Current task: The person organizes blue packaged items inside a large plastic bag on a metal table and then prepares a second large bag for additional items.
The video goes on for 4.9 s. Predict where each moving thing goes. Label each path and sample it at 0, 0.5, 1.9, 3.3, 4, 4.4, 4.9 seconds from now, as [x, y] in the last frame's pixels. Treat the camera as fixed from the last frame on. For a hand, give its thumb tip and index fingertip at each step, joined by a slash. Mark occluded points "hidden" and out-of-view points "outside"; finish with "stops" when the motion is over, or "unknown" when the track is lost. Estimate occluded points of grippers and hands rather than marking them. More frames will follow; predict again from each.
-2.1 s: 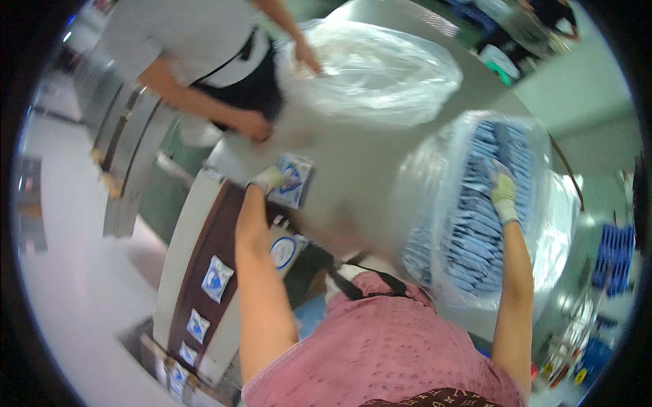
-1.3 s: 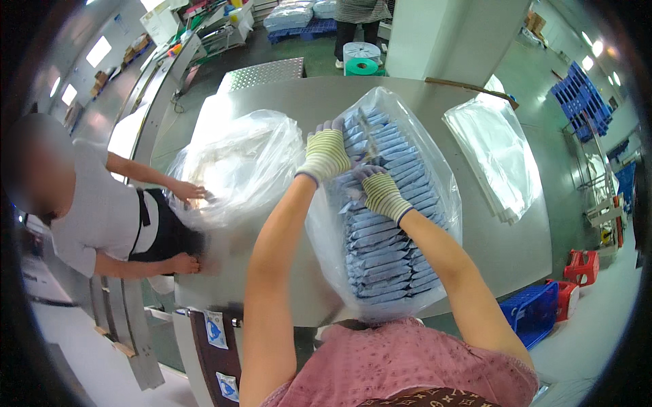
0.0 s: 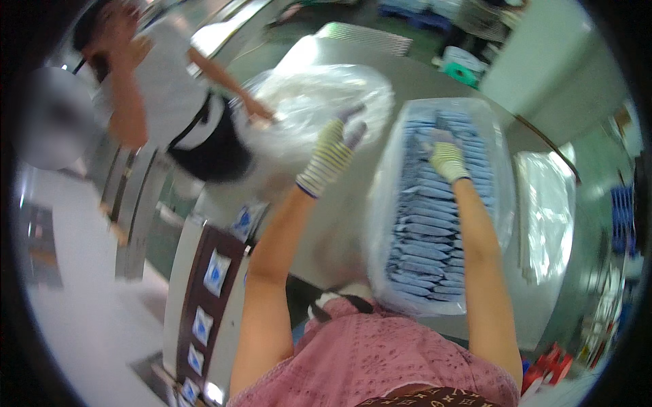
large clear plastic bag of blue packets: [440, 209] [440, 209] [440, 209] [440, 209] [440, 209] [442, 198] [451, 217]
bunch of blue packets: [216, 275] [202, 299] [278, 232] [413, 112] [444, 115] [444, 115] hidden
left hand: [361, 133]/[357, 115] [228, 280]/[226, 275] [291, 244]/[288, 229] [396, 107]/[391, 106] [407, 161]/[389, 137] [406, 143]/[399, 138] [388, 265]/[390, 241]
right hand: [425, 145]/[434, 133] [439, 139]/[446, 126] [431, 148]/[440, 133] [408, 130]/[415, 104] [479, 151]/[499, 139] [505, 182]/[515, 180] [494, 304]/[506, 287]

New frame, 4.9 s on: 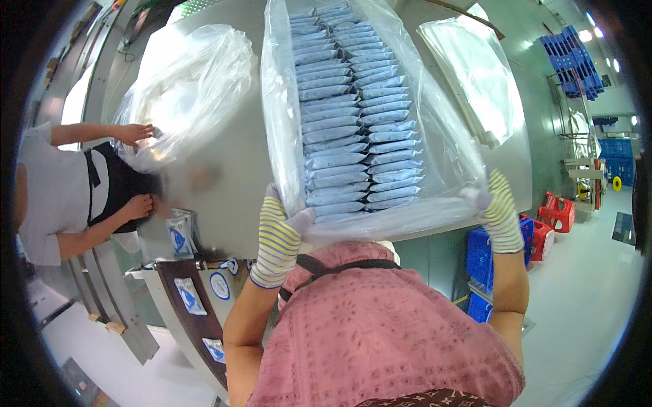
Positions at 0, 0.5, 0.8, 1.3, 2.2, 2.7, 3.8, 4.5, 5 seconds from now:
large clear plastic bag of blue packets: [362, 122] [357, 120] [325, 127] [325, 127] [355, 118] [364, 118] [348, 119] stops
bunch of blue packets: hidden [173, 242] [173, 242] [180, 249] [211, 204] [399, 199] [392, 198] [401, 208] [401, 208]
bunch of blue packets: hidden hidden hidden hidden hidden hidden [179, 241] [179, 241] [191, 271]
left hand: [308, 213]/[298, 184] [325, 233]/[305, 200] [258, 239]/[248, 222] [175, 244]/[160, 240] [214, 208]/[211, 191] [378, 224]/[387, 163] [380, 222]/[376, 170] [299, 248]/[293, 223] [182, 279]/[171, 273]
right hand: [458, 195]/[463, 171] [450, 242]/[455, 215] [352, 289]/[335, 251] [298, 278]/[285, 256] [436, 239]/[440, 224] [440, 257]/[443, 254] [401, 209]/[400, 158] [410, 212]/[391, 157] [411, 198]/[397, 150]

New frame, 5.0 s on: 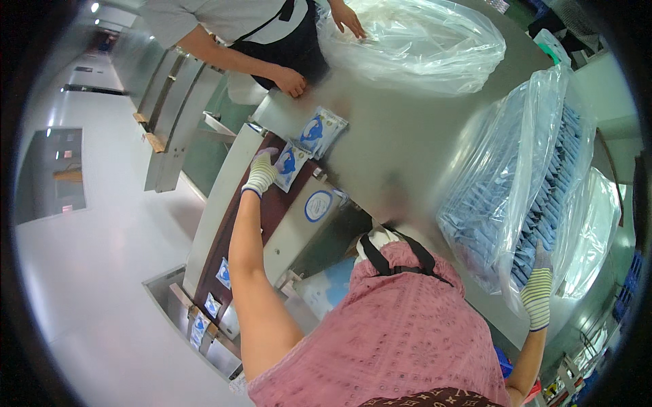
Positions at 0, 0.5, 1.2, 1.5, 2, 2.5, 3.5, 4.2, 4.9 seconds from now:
large clear plastic bag of blue packets: [520, 188] [520, 188] [520, 188] [520, 188] [523, 183] [543, 207] [527, 195] stops
bunch of blue packets: [291, 165] [317, 144] [543, 175] [547, 239] [543, 246] [547, 255] [545, 245] stops
bunch of blue packets: hidden hidden hidden hidden hidden [302, 141] [302, 141] [280, 171] [366, 167]
left hand: [281, 164]/[275, 150] [321, 142]/[318, 137] [539, 226]/[562, 178] [542, 257]/[566, 230] [540, 269]/[563, 244] [552, 262]/[562, 239] [300, 187]/[297, 178] [280, 174]/[268, 154] [369, 176]/[366, 151]
right hand: [516, 278]/[540, 242] [513, 288]/[544, 250] [507, 297]/[538, 260] [506, 296]/[538, 266] [558, 288]/[555, 282] [585, 309]/[582, 303] [545, 253]/[563, 226] [549, 254]/[564, 232] [542, 260]/[562, 236]

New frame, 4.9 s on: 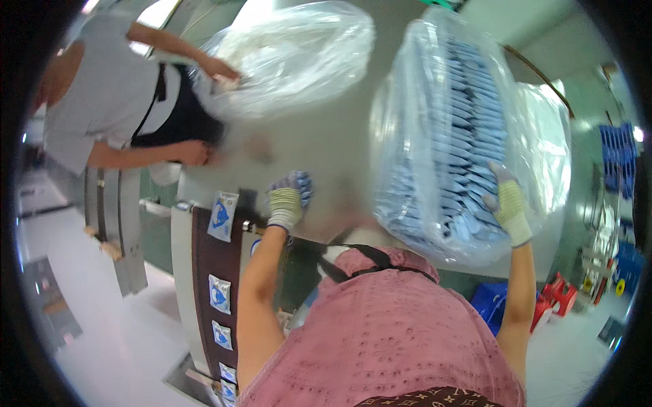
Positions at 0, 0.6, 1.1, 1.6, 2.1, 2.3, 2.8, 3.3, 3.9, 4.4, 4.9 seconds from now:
bunch of blue packets: [293, 189] [490, 135] [495, 148] [488, 152] stops
bunch of blue packets: hidden hidden hidden hidden [218, 314] [221, 295] [222, 215] [282, 190] [492, 80] [484, 105] [476, 106]
left hand: [300, 195]/[288, 175] [491, 157]/[502, 118] [496, 128]/[488, 112] [464, 157]/[457, 119] [227, 263]/[217, 255] [225, 288]/[211, 284] [225, 202]/[217, 197] [284, 201]/[268, 177] [487, 106]/[485, 67] [497, 94]/[491, 87] [475, 80]/[462, 69]
right hand: [484, 195]/[494, 165] [492, 190]/[508, 163] [529, 145]/[509, 133] [492, 144]/[500, 125] [504, 137]/[507, 121] [506, 138]/[509, 119] [508, 142]/[511, 126] [497, 149]/[505, 129] [507, 133]/[502, 127] [515, 98]/[499, 93] [496, 91]/[490, 86]

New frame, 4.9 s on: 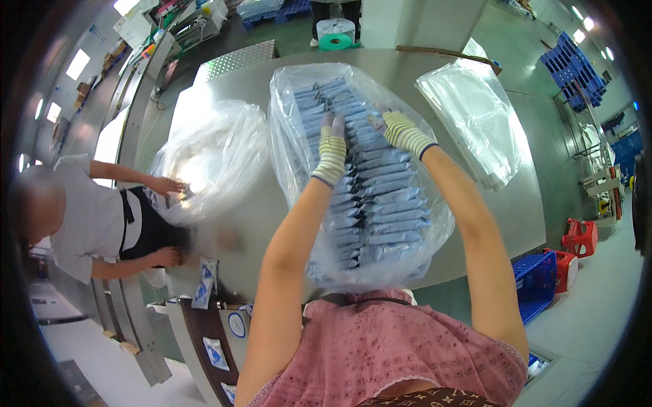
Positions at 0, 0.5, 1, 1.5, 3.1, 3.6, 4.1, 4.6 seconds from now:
large clear plastic bag of blue packets: [357, 183] [357, 183] [357, 183] [357, 183] [357, 183] [357, 183] [354, 179] [362, 169]
bunch of blue packets: hidden hidden [212, 337] [223, 357] [325, 93] [359, 105] [364, 105] [353, 99]
left hand: [337, 118]/[330, 112] [234, 265]/[226, 255] [210, 343]/[206, 341] [231, 362]/[219, 357] [322, 112]/[312, 83] [345, 93]/[343, 83] [339, 90]/[343, 88] [313, 109]/[314, 102]
right hand: [370, 112]/[372, 108] [361, 132]/[372, 107] [385, 117]/[398, 101] [392, 111]/[399, 95] [373, 126]/[374, 117] [374, 84]/[366, 85] [382, 84]/[391, 81] [348, 111]/[348, 92]

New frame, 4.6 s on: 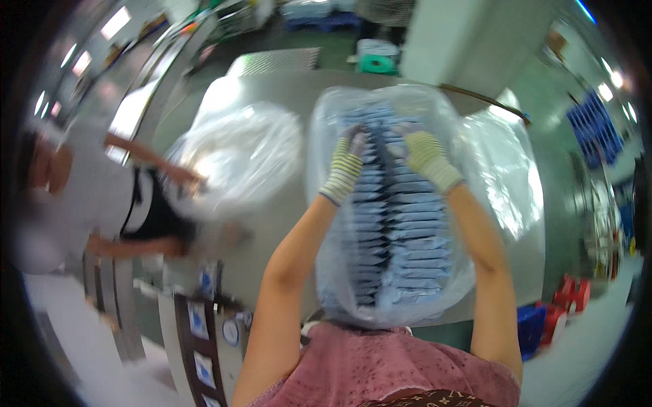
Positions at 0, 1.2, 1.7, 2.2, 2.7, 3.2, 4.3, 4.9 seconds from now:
bunch of blue packets: hidden [199, 329] [219, 277] [248, 236] [387, 72] [378, 77] [391, 108] hidden
left hand: [364, 138]/[365, 129] [204, 322]/[195, 317] [231, 272]/[226, 267] [262, 243]/[251, 213] [393, 96]/[372, 62] [387, 100]/[375, 68] [340, 141]/[339, 127] [244, 322]/[239, 318]
right hand: [398, 148]/[401, 128] [304, 326]/[297, 312] [315, 331]/[310, 311] [373, 225]/[368, 204] [391, 130]/[396, 128] [396, 127]/[395, 119] [426, 79]/[429, 72] [329, 345]/[317, 333]

